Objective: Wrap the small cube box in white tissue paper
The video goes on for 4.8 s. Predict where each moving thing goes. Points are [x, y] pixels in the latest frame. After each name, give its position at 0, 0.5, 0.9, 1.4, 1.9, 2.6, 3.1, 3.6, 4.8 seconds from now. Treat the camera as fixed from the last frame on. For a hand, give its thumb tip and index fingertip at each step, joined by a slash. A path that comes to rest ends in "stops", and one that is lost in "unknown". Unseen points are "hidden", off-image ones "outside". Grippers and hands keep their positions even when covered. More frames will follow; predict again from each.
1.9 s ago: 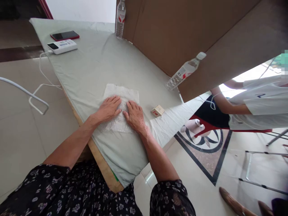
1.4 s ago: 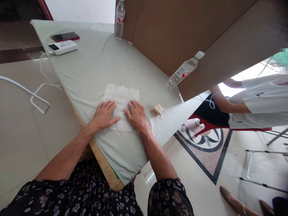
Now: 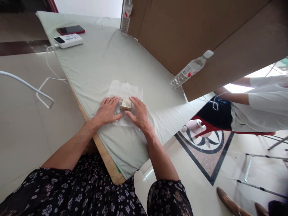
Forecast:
white tissue paper: [126, 97] [127, 99] [127, 97] [127, 98] [126, 97] [124, 95] [130, 97] [132, 101] [128, 95]
left hand: [120, 114]/[120, 98] [120, 114]/[120, 99] [124, 103]/[121, 104] [122, 104]/[120, 105] [118, 104]/[114, 100] [112, 103]/[110, 105] [122, 105]/[125, 108] [125, 109]/[127, 107] [126, 108]/[127, 99]
right hand: [127, 111]/[127, 100] [128, 119]/[125, 119] [131, 103]/[131, 105] [131, 103]/[130, 104] [123, 111]/[122, 109] [122, 109]/[122, 107] [126, 111]/[124, 101] [138, 110]/[146, 104] [133, 106]/[127, 96]

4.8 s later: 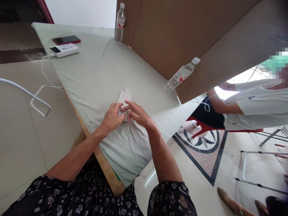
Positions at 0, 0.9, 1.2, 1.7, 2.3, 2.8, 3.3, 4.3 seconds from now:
white tissue paper: [125, 101] [125, 100] [125, 106] [121, 118] [120, 113] stops
left hand: [123, 114]/[123, 104] [123, 114]/[125, 108] [122, 114]/[119, 102] [122, 116]/[121, 111] [123, 113]/[122, 104] [121, 113]/[119, 100] stops
right hand: [129, 111]/[123, 101] [123, 99]/[125, 102] [123, 105]/[122, 107] [125, 119]/[119, 111] [123, 110]/[123, 111] [124, 107]/[122, 109] [124, 105]/[122, 107] [122, 104]/[123, 107]

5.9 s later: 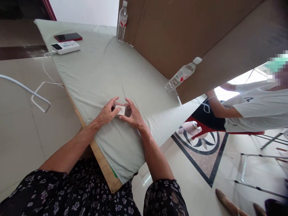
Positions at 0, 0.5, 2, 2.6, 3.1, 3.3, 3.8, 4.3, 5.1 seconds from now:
white tissue paper: [121, 110] [120, 110] [120, 110] [121, 108] [122, 103] [124, 104] [122, 105] [124, 103] [129, 99]
left hand: [120, 108]/[119, 97] [113, 106]/[111, 94] [119, 114]/[118, 96] [121, 113]/[117, 96] [124, 113]/[120, 93] [124, 105]/[120, 90] [122, 95]/[122, 95] [119, 96]/[118, 92] [110, 92]/[110, 94]
right hand: [118, 117]/[124, 98] [119, 116]/[127, 99] [122, 108]/[119, 108] [123, 102]/[123, 104] [126, 90]/[127, 95] [130, 81]/[130, 88] [124, 97]/[129, 100] [135, 97]/[134, 101] [139, 92]/[133, 95]

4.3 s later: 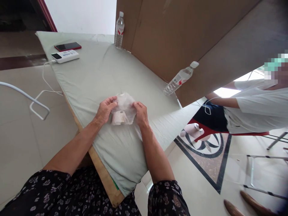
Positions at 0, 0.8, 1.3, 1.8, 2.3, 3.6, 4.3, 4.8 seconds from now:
white tissue paper: [123, 110] [128, 105] [125, 104] [125, 107] [122, 113] stops
small cube box: [119, 118] [119, 118] [119, 118] [119, 118] [119, 118] [119, 118] [152, 116] [121, 115]
left hand: [118, 102]/[117, 98] [109, 99]/[108, 101] [109, 100]/[109, 98] [120, 107]/[119, 97] [118, 127]/[120, 109] [119, 123]/[119, 107] [116, 123]/[117, 107] [116, 124]/[118, 107]
right hand: [134, 102]/[133, 107] [138, 98]/[132, 101] [138, 101]/[135, 103] [130, 112]/[131, 103] [126, 121]/[125, 110] [121, 116]/[125, 107] [149, 117]/[153, 111] [122, 118]/[121, 109]

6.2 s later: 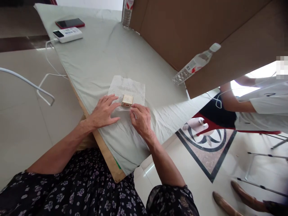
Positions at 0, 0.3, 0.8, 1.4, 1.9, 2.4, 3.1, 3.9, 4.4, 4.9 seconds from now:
white tissue paper: [128, 94] [128, 90] [129, 91] [130, 92] [130, 92] [125, 93] [126, 89] [139, 92] [137, 97] [136, 94]
left hand: [119, 117]/[121, 107] [125, 101]/[123, 101] [126, 99]/[122, 100] [126, 99]/[123, 100] [121, 100]/[120, 95] [112, 97]/[109, 93] [114, 98]/[111, 99] [125, 102]/[128, 103] [126, 104]/[129, 102] [126, 104]/[128, 101]
right hand: [130, 111]/[127, 113] [132, 100]/[133, 102] [130, 99]/[131, 102] [135, 97]/[134, 99] [127, 105]/[124, 104] [124, 104]/[123, 103] [123, 104]/[123, 104] [130, 109]/[127, 102] [143, 105]/[149, 101] [135, 102]/[144, 92]

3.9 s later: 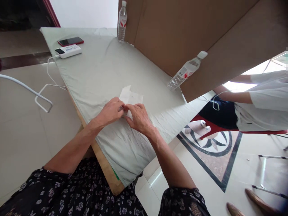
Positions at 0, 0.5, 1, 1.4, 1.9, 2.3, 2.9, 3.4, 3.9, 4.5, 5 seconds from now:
white tissue paper: [130, 100] [130, 104] [129, 102] [128, 99] [125, 99] [125, 102] [125, 101] [125, 98] [124, 111] [123, 109] [123, 109]
left hand: [121, 109]/[124, 110] [123, 111]/[125, 108] [123, 111]/[125, 107] [124, 111]/[126, 107] [123, 111]/[124, 101] [122, 110]/[124, 99] [124, 111]/[126, 107] [124, 111]/[125, 106] [123, 111]/[122, 103] [123, 110]/[125, 105] [124, 114]/[126, 103]
right hand: [127, 115]/[123, 109] [139, 111]/[145, 106] [132, 108]/[140, 98] [127, 105]/[134, 96] [127, 113]/[123, 99] [132, 105]/[132, 96] [124, 98]/[128, 98] [123, 95]/[126, 97] [125, 109]/[124, 109] [124, 106]/[124, 109] [129, 110]/[128, 106]

